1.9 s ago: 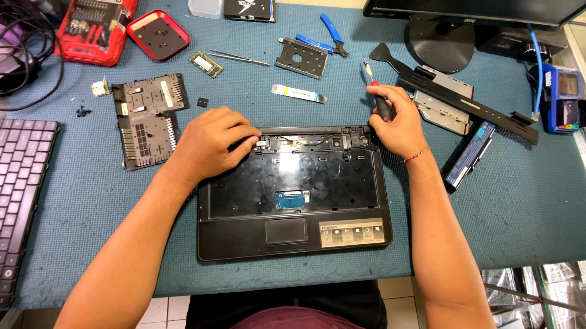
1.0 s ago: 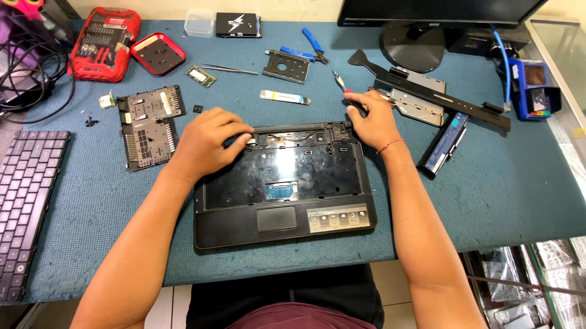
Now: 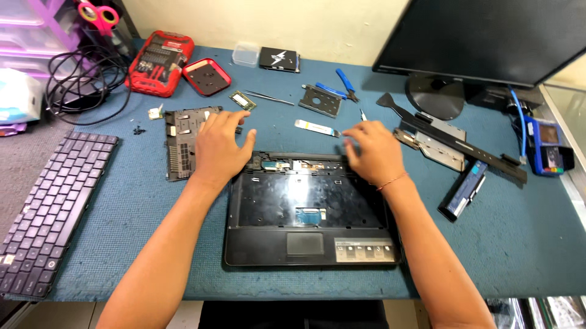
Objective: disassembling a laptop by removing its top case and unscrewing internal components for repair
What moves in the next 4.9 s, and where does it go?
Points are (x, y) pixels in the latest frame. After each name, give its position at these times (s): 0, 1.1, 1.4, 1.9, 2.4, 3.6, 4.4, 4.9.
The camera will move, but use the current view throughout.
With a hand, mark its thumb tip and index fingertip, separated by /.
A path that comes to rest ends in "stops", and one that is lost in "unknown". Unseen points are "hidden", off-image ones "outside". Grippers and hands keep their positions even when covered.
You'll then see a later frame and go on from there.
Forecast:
red and black screwdriver: (365, 122) (372, 137) stops
metal tweezers: (269, 98) (285, 133) (310, 165) (331, 182) (341, 197) (342, 208) (344, 211) (340, 208)
left hand: (252, 132)/(248, 117) (253, 145)/(241, 147) (274, 158)/(266, 158) (286, 169)/(276, 170) (312, 209)/(310, 199) (315, 216)/(317, 207) (320, 214)/(319, 207) (314, 219)/(309, 218)
right hand: (348, 142)/(344, 137) (299, 137)/(294, 131) (317, 167)/(311, 163) (323, 187)/(316, 183) (342, 204)/(340, 199) (348, 211)/(346, 209) (351, 213)/(348, 214) (344, 210)/(343, 210)

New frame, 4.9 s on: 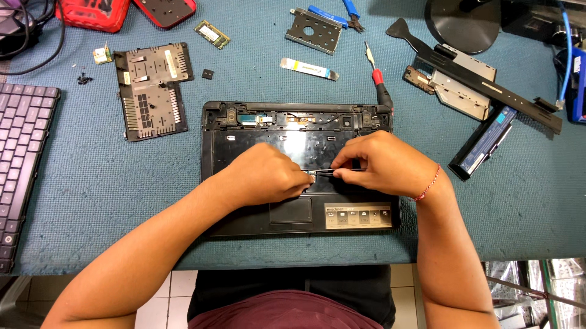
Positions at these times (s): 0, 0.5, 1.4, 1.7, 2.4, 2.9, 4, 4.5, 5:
metal tweezers: (333, 171) (336, 172) (331, 173) (344, 167) (329, 172) (332, 160) (330, 173) (329, 172) (341, 161)
right hand: (339, 172)/(337, 172) (338, 176)/(340, 172) (340, 180)/(345, 179) (344, 173)/(345, 170) (339, 176)/(349, 181) (343, 167)/(345, 171) (337, 176)/(351, 185) (338, 176)/(345, 180) (348, 163)/(349, 162)

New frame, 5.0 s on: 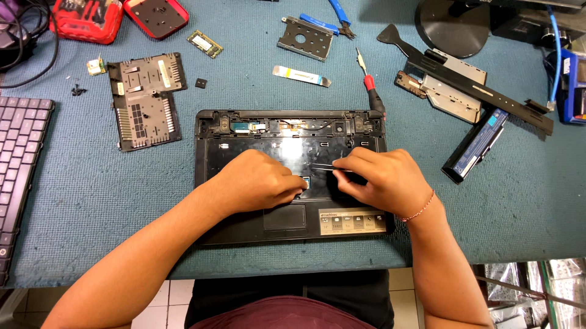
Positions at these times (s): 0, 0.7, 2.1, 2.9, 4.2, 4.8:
metal tweezers: (332, 168) (329, 170) (360, 128) (393, 112) (413, 103) (422, 98)
left hand: (298, 188)/(292, 186) (303, 182)/(298, 183) (248, 134)/(257, 112) (235, 117)/(236, 112) (353, 240)/(396, 224) (380, 237)/(396, 217)
right hand: (340, 170)/(341, 169) (333, 175)/(335, 172) (365, 132)/(365, 132) (372, 133)/(393, 136) (384, 124)/(405, 129) (386, 115)/(409, 123)

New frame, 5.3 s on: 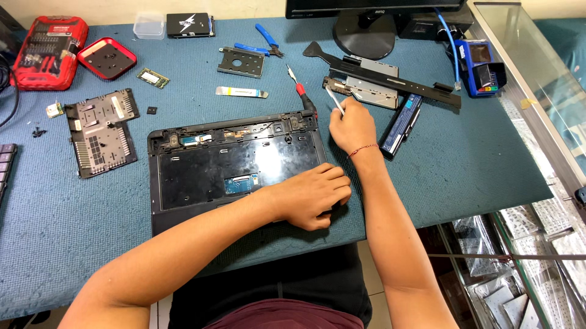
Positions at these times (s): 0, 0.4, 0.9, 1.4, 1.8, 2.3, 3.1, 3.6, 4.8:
metal tweezers: (337, 103) (339, 107) (336, 111) (341, 127) (344, 140) (344, 121) (304, 98) stops
left hand: (327, 220)/(338, 202) (331, 216)/(338, 202) (331, 217)/(337, 204) (276, 153)/(279, 147) (196, 133)/(198, 127) (196, 131)/(199, 125) stops
right hand: (334, 112)/(339, 117) (334, 120)/(341, 109) (327, 114)/(331, 104) (311, 120)/(307, 112) (318, 90)/(314, 90) (339, 118)/(343, 117) (286, 110)/(282, 110) stops

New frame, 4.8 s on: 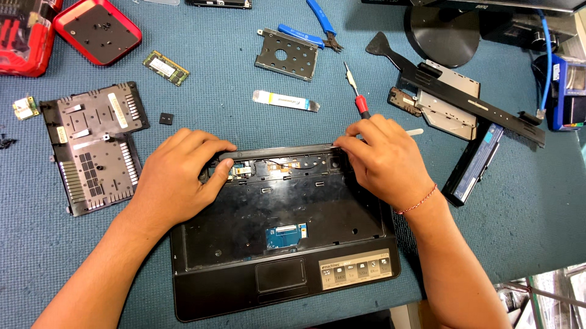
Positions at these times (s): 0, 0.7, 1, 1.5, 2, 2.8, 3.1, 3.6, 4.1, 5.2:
metal tweezers: (382, 138) (380, 142) (379, 141) (379, 139) (377, 137) (381, 138) (379, 144) (378, 139) (374, 138) (367, 121)
left hand: (231, 159)/(230, 149) (231, 158)/(230, 149) (232, 159)/(230, 149) (231, 159)/(230, 150) (231, 159)/(230, 149) (231, 159)/(229, 149) (231, 159)/(229, 149) (231, 157)/(230, 149) (228, 158)/(229, 149) (212, 158)/(226, 143)
right hand: (344, 143)/(342, 145) (343, 141)/(342, 146) (343, 142)/(341, 147) (345, 142)/(338, 146) (342, 141)/(338, 143) (348, 143)/(341, 144) (345, 147)/(341, 148) (340, 146)/(337, 146) (341, 146)/(335, 144) (339, 130)/(340, 125)

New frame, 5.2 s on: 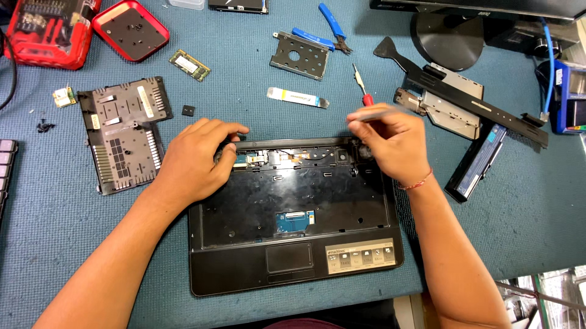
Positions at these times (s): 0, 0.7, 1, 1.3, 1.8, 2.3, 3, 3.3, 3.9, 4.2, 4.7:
metal tweezers: (375, 114) (344, 106) (333, 110) (324, 110) (292, 119) (331, 113) (366, 118) (345, 160) (376, 140) (400, 115) (390, 116)
left hand: (231, 146)/(244, 134) (232, 146)/(244, 133) (231, 145)/(243, 133) (231, 145)/(244, 133) (232, 145)/(244, 134) (231, 146)/(243, 135) (260, 162)/(264, 150) (282, 179)/(280, 167) (261, 149)/(260, 151) (242, 115)/(245, 115) (232, 116)/(235, 115)
right hand: (349, 124)/(350, 118) (333, 127)/(332, 126) (329, 129)/(329, 127) (325, 130)/(329, 133) (319, 133)/(323, 136) (340, 121)/(336, 126) (328, 146)/(326, 136) (302, 174)/(303, 166) (329, 142)/(330, 133) (363, 111)/(361, 100) (351, 115)/(349, 105)

